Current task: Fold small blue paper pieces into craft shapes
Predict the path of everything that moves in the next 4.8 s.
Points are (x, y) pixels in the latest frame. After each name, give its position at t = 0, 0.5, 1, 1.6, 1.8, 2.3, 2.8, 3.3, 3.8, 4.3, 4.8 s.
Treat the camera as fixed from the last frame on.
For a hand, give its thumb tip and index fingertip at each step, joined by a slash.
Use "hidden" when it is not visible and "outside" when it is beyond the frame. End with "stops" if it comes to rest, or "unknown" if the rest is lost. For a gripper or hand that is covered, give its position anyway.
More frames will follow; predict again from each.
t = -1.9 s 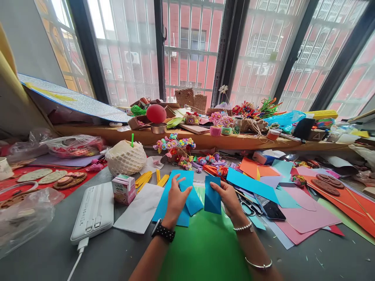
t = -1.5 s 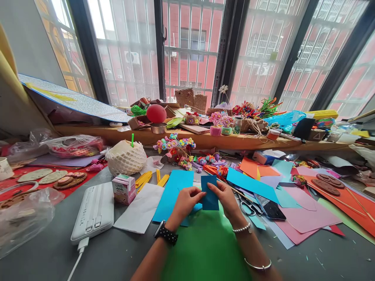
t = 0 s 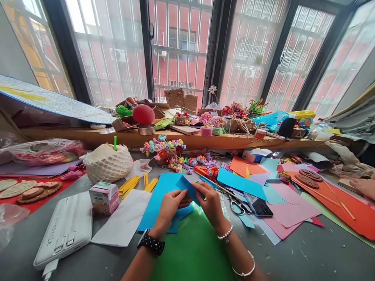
small blue paper rectangle: (189, 190) (181, 190) (196, 202) (196, 204) (192, 202) (192, 200) (196, 208) (196, 206) (195, 207) (191, 200) (189, 197)
left hand: (190, 191)/(190, 196) (184, 185)/(186, 191) (195, 193)/(191, 204) (196, 195)/(195, 200) (192, 192)/(188, 199) (190, 190)/(187, 195) (197, 197)/(193, 201) (197, 197)/(194, 201) (196, 198)/(191, 201) (190, 190)/(187, 196) (187, 189)/(185, 193)
right hand: (197, 191)/(190, 182) (192, 198)/(182, 187) (195, 189)/(193, 191) (195, 189)/(192, 191) (191, 193)/(190, 193) (190, 197)/(192, 201) (194, 191)/(193, 194) (194, 190)/(193, 194) (194, 189)/(193, 194) (189, 196)/(193, 202) (190, 196)/(191, 202)

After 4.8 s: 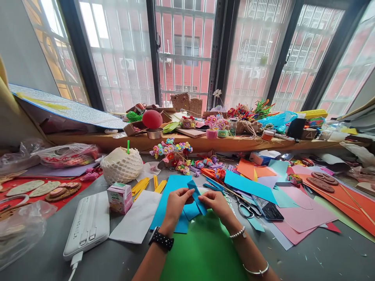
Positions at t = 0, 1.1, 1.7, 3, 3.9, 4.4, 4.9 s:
left hand: (195, 190)/(193, 194) (195, 193)/(194, 193) (192, 195)/(194, 196) (192, 194)/(194, 196) (184, 190)/(186, 191) (194, 198)/(197, 198) (194, 197)/(197, 197)
right hand: (198, 196)/(199, 202) (199, 199)/(200, 202) (203, 196)/(201, 198) (206, 194)/(204, 195) (206, 192)/(204, 194) (201, 196)/(199, 198) (203, 196)/(202, 196)

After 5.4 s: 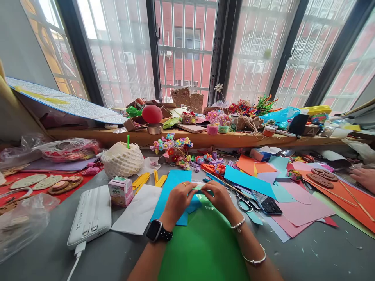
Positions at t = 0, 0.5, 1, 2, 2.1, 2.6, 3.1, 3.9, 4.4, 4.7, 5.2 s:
small blue paper rectangle: (199, 192) (201, 187) (199, 189) (196, 189) (195, 188) (197, 189) (198, 188) (199, 191) (203, 185) (200, 191) (200, 188)
left hand: (194, 189)/(196, 188) (191, 188)/(192, 189) (184, 183)/(187, 183) (197, 186)/(192, 191) (196, 185)/(192, 189) (191, 184)/(188, 176) (190, 187)/(192, 188) (193, 191)/(195, 191) (183, 182)/(185, 180) (195, 191)/(197, 193) (198, 187)/(200, 187)
right hand: (203, 191)/(201, 192) (211, 183)/(209, 182) (204, 187)/(203, 188) (200, 192)/(200, 196) (199, 194)/(201, 198) (204, 188)/(204, 189) (206, 187)/(204, 189) (209, 183)/(208, 182) (211, 183)/(210, 185) (204, 188)/(203, 190) (207, 183)/(206, 187)

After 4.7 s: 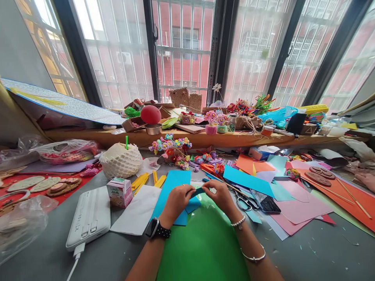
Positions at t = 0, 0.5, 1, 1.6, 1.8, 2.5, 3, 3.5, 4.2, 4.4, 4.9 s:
small blue paper rectangle: (199, 191) (199, 188) (198, 188) (202, 191) (203, 191) (201, 197) (198, 195) (195, 199) (198, 201) stops
left hand: (194, 191)/(196, 193) (197, 187)/(199, 187) (201, 194)/(200, 183) (206, 193)/(205, 184) (206, 192)/(205, 184) (200, 187)/(196, 193) (196, 183)/(187, 192) (198, 186)/(192, 195) (200, 188)/(196, 197) stops
right hand: (203, 188)/(202, 190) (205, 182)/(205, 187) (202, 184)/(205, 193) (206, 182)/(206, 185) (205, 182)/(206, 184) (206, 184)/(200, 179) (206, 190)/(194, 179) (204, 186)/(198, 180) (203, 184)/(202, 188) stops

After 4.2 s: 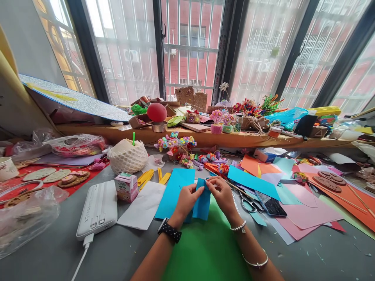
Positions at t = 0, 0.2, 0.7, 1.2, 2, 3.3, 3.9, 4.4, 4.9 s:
small blue paper rectangle: (202, 200) (203, 202) (202, 201) (199, 198) (203, 198) (196, 173) (205, 174) (205, 174) (203, 177)
left hand: (205, 187)/(200, 196) (207, 189)/(201, 197) (206, 188)/(202, 196) (203, 185)/(197, 195) (207, 190)/(206, 194) (200, 182)/(199, 185) (204, 186)/(201, 186) (206, 187)/(204, 190) (206, 192)/(200, 194)

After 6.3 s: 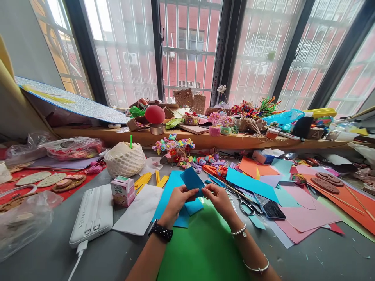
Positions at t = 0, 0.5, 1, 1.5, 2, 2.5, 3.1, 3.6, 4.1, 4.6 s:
small blue paper rectangle: (193, 181) (193, 183) (191, 183) (190, 182) (189, 182) (189, 182) (193, 184) (194, 184) (189, 182) (201, 192)
left hand: (201, 190)/(196, 191) (201, 191)/(196, 193) (201, 189)/(195, 192) (199, 187)/(194, 190) (200, 188)/(197, 191) (199, 186)/(196, 192) (203, 193)/(197, 200) (204, 191)/(201, 196) (198, 187)/(195, 192) (209, 202)/(204, 206)
right hand: (202, 188)/(203, 195) (203, 188)/(203, 195) (202, 189)/(203, 197) (204, 185)/(203, 196) (201, 190)/(201, 196) (201, 190)/(202, 196) (203, 188)/(205, 193) (213, 181)/(212, 192) (201, 194)/(201, 198) (208, 185)/(207, 184)

